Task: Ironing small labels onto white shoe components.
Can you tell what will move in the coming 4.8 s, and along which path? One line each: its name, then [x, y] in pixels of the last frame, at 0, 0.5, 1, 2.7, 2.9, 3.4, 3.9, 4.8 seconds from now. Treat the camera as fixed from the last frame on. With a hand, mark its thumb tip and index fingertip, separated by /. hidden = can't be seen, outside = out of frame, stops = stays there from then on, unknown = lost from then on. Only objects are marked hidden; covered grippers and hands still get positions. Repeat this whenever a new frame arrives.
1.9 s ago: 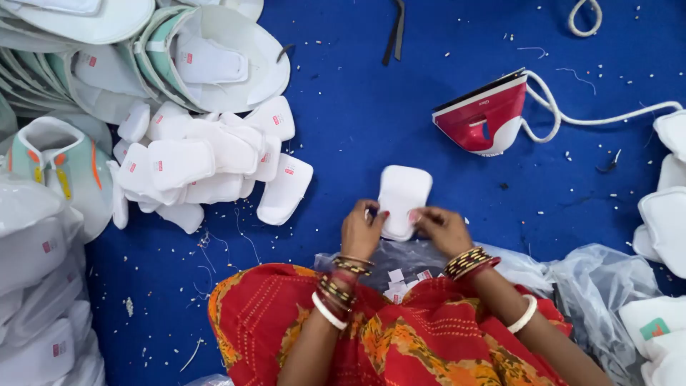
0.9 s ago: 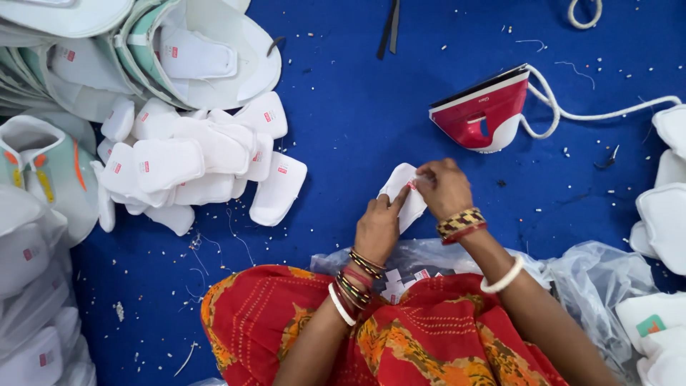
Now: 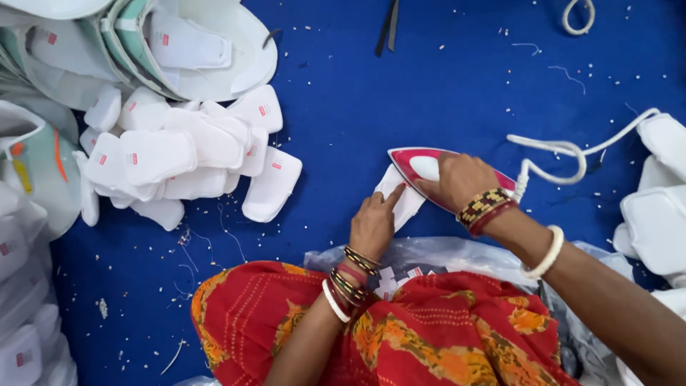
red and white iron: [450, 177] [442, 190] [443, 192] [477, 124] stops
white shoe tongue: [399, 197] [394, 209] [393, 200] [134, 216] stops
white shoe tongue: hidden hidden hidden [621, 207] [459, 215] [400, 191] [400, 191] [391, 192]
bunch of small labels: hidden hidden hidden [364, 211] [363, 212] [366, 213] [383, 216] hidden
left hand: [387, 214]/[403, 184] [391, 204]/[372, 200] [387, 203]/[366, 201] [363, 205]/[382, 190] [364, 204]/[381, 190] [361, 199]/[381, 189] [379, 198]/[394, 202] [396, 203]/[375, 179]
right hand: [416, 184]/[447, 175] [407, 194]/[434, 184] [407, 202]/[434, 191] [662, 259]/[657, 244] [489, 241]/[475, 215] [375, 227]/[370, 206] [419, 208]/[415, 202] [411, 181]/[417, 172]

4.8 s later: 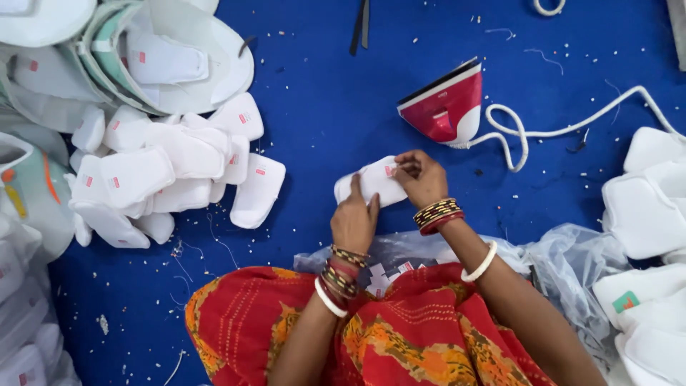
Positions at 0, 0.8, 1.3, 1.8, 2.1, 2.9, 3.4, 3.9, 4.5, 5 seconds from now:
red and white iron: [445, 107] [445, 107] [435, 98] [411, 176] [407, 169] [413, 184] [437, 88] [449, 105] stops
white shoe tongue: [373, 183] [367, 187] [366, 190] [361, 192] [367, 193] [362, 199] [174, 160] [119, 185] stops
white shoe tongue: hidden hidden hidden hidden hidden hidden hidden [653, 225] [638, 196] [387, 203]
bunch of small labels: hidden hidden hidden hidden hidden hidden hidden [323, 202] [338, 207] [331, 200]
left hand: [378, 194]/[357, 171] [370, 208]/[380, 176] [367, 211]/[374, 179] [370, 200]/[370, 183] [370, 208]/[348, 199] [371, 208]/[337, 202] [203, 190]/[214, 190] [325, 201]/[328, 188] [341, 202]/[350, 185] [341, 199]/[346, 178]
right hand: [393, 170]/[398, 161] [386, 175]/[390, 168] [442, 125]/[454, 107] [380, 177]/[412, 171] [375, 166]/[409, 157] [384, 201]/[409, 183] [439, 116]/[453, 100] [500, 163]/[511, 135] [612, 212]/[668, 189] [380, 206]/[370, 199]

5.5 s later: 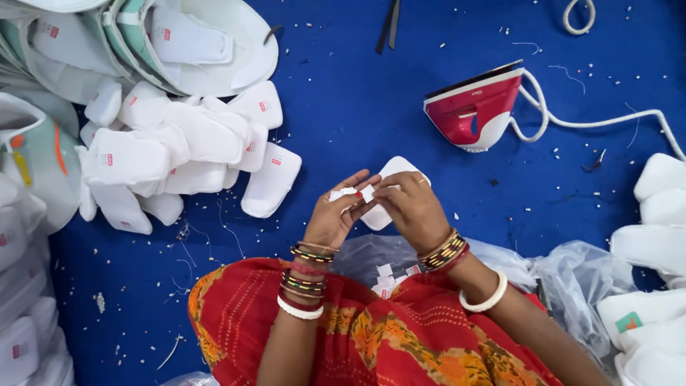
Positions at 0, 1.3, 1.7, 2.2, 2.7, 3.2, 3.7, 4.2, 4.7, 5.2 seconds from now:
red and white iron: [475, 109] [475, 109] [472, 110] [443, 179] [426, 187] [429, 186] [457, 69] [475, 91] stops
white shoe tongue: [392, 191] [388, 187] [394, 189] [386, 192] [379, 200] [381, 197] [214, 141] [132, 167] stops
white shoe tongue: hidden hidden hidden hidden hidden hidden hidden hidden outside [407, 192]
bunch of small labels: [347, 194] hidden hidden hidden hidden hidden hidden [354, 209] [366, 207] [366, 206]
left hand: [359, 193]/[365, 173] [393, 211]/[402, 180] [393, 209]/[400, 180] [392, 208]/[401, 184] [387, 206]/[357, 194] [388, 206]/[356, 201] [220, 171]/[227, 175] [360, 197]/[362, 188] [377, 200]/[379, 191] [361, 186]/[382, 175]
right hand: [378, 200]/[377, 192] [410, 178]/[415, 179] [465, 143]/[495, 128] [411, 182]/[443, 173] [396, 189]/[426, 181] [401, 196]/[426, 188] [454, 99]/[474, 84] [470, 145]/[493, 111] outside [420, 200]/[443, 182]

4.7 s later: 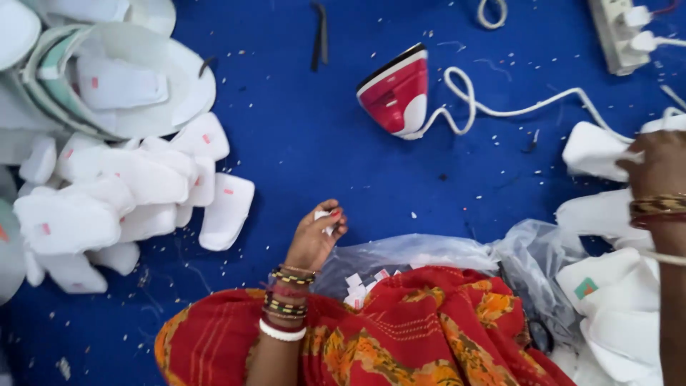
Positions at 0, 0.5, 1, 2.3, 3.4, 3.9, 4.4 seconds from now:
red and white iron: [397, 94] [397, 94] [397, 94] [397, 94] [404, 181] [386, 193] [389, 190]
white shoe tongue: [659, 145] [364, 200] [358, 195] [351, 198] [347, 202] [340, 210] [341, 204]
left hand: [334, 214]/[336, 204] [314, 203]/[333, 188] [329, 208]/[349, 194] [362, 213]/[364, 187] [361, 215]/[363, 190] [350, 213]/[319, 201] [351, 210]/[317, 205]
right hand: [620, 168]/[632, 156] [376, 207]/[396, 185] [347, 228]/[344, 214] [366, 182]/[366, 178] [375, 193]/[402, 176] [357, 203]/[383, 189] [364, 205]/[384, 190]

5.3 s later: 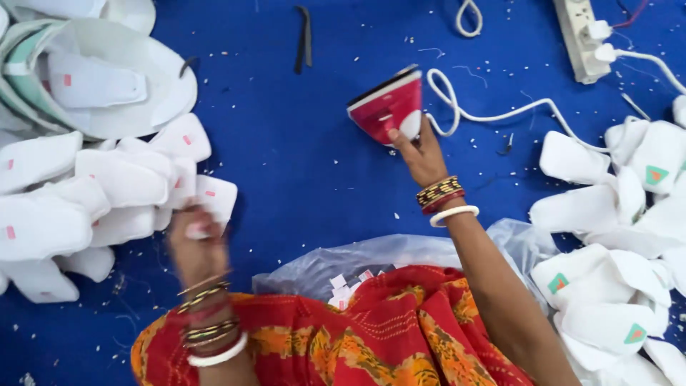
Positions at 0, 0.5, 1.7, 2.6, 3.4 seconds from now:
red and white iron: [388, 107] [378, 116] [378, 116] [378, 116] [363, 185]
white shoe tongue: [575, 159] [559, 154] [328, 211] [320, 216] [327, 215]
bunch of small labels: [197, 229] [317, 229] [313, 226] hidden hidden
left hand: [194, 209]/[192, 199] [320, 216]/[333, 198] [325, 219]/[329, 217] [333, 230]/[330, 208] [331, 230]/[307, 214]
right hand: [393, 131]/[401, 113] [548, 155]/[537, 120] [355, 193]/[350, 190] [368, 179]/[400, 165] [329, 188]/[360, 174]

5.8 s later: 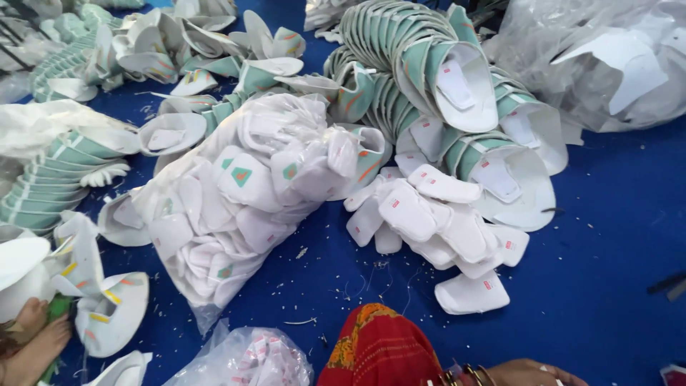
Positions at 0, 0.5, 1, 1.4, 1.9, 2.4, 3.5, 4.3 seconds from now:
white shoe tongue: hidden hidden hidden outside [597, 381] [593, 375] [586, 382] [595, 379]
bunch of small labels: hidden hidden [549, 374] [538, 367] [542, 362] [553, 382] hidden hidden

